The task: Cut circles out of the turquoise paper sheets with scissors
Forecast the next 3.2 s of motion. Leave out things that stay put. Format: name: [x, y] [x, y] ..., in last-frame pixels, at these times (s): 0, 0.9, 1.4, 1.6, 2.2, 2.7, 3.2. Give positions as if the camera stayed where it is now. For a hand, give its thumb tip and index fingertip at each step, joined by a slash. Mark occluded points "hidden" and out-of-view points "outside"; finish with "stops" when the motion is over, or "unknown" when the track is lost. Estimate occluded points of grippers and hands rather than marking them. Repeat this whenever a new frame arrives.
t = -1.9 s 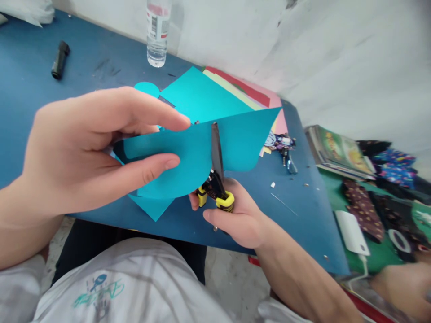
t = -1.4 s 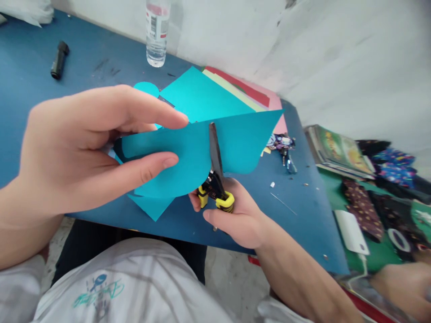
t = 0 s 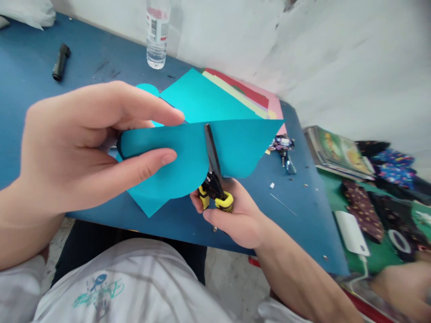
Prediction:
left hand: [174, 150]/[172, 119] [173, 122]/[174, 88] [139, 128]/[154, 144] [156, 139]/[154, 147] unknown

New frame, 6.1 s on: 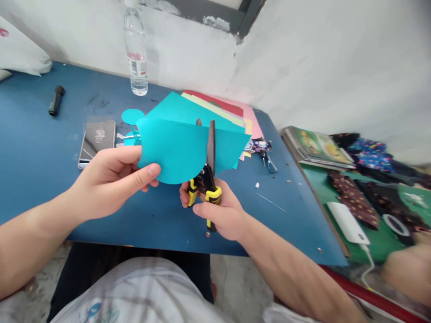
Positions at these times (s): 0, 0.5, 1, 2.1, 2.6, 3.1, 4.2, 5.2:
turquoise paper piece with traced circle: [174, 152] [173, 152] [171, 152] hidden [167, 153] hidden [168, 155] [172, 163]
left hand: [164, 170]/[155, 178] [165, 179]/[151, 181] [166, 175]/[148, 183] unknown
right hand: [188, 213]/[185, 194] [190, 212]/[186, 195] [190, 214]/[186, 196] [189, 214]/[187, 198] [189, 214]/[189, 200] [189, 214]/[188, 201] stops

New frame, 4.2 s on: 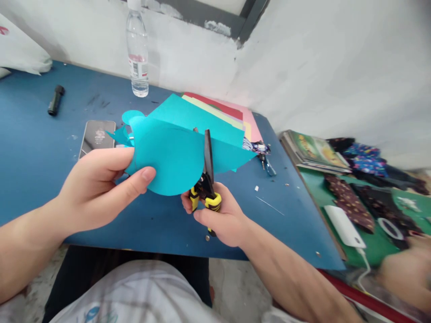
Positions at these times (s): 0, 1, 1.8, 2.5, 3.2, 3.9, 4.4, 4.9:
turquoise paper piece with traced circle: [170, 158] [173, 166] [172, 166] [172, 166] [170, 165] stops

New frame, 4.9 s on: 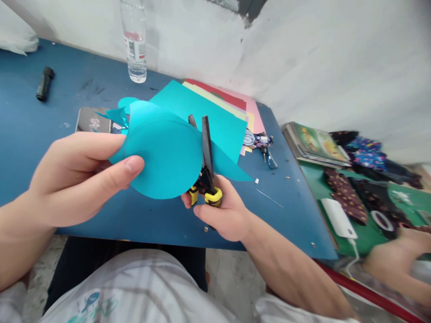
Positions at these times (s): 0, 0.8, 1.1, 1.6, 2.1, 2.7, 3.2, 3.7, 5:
left hand: [165, 176]/[127, 191] [138, 155]/[120, 185] [136, 154]/[117, 184] [135, 154]/[110, 184] [134, 153]/[109, 184] [131, 149]/[112, 178] [136, 156]/[111, 182] [150, 168]/[124, 184] unknown
right hand: [192, 215]/[190, 200] [191, 215]/[188, 200] [190, 214]/[187, 200] [191, 215]/[188, 200] [192, 215]/[189, 201] [191, 216]/[189, 202] [192, 217]/[184, 198] [193, 216]/[186, 197] [191, 213]/[182, 193]

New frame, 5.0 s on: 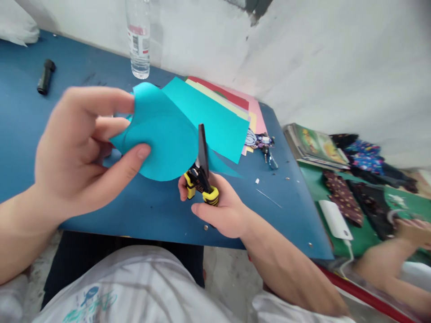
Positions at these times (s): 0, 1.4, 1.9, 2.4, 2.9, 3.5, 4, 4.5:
turquoise paper piece with traced circle: hidden hidden [143, 132] [138, 128] [134, 125] [139, 132] [151, 145] [160, 150]
right hand: [192, 210]/[184, 191] [187, 214]/[180, 194] [187, 218]/[180, 197] [190, 216]/[182, 197] [187, 212]/[181, 193] [187, 212]/[181, 193] [183, 211]/[178, 193] [181, 209]/[176, 189]

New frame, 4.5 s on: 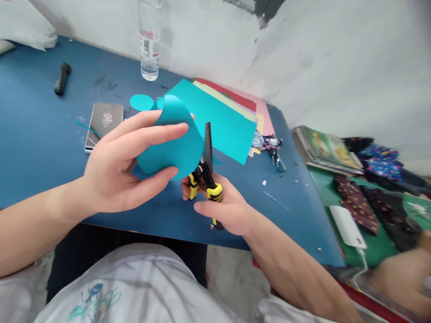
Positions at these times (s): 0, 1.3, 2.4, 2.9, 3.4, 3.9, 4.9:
left hand: [172, 178]/[189, 126] [173, 166]/[199, 131] [177, 175]/[188, 162] [177, 169]/[180, 167] [179, 166]/[180, 166] [180, 164]/[179, 167] [180, 166]/[175, 166]
right hand: [188, 206]/[183, 186] [189, 208]/[186, 187] [194, 208]/[189, 192] [195, 209]/[189, 192] [195, 210]/[191, 195] [196, 211]/[192, 197] [198, 213]/[194, 201]

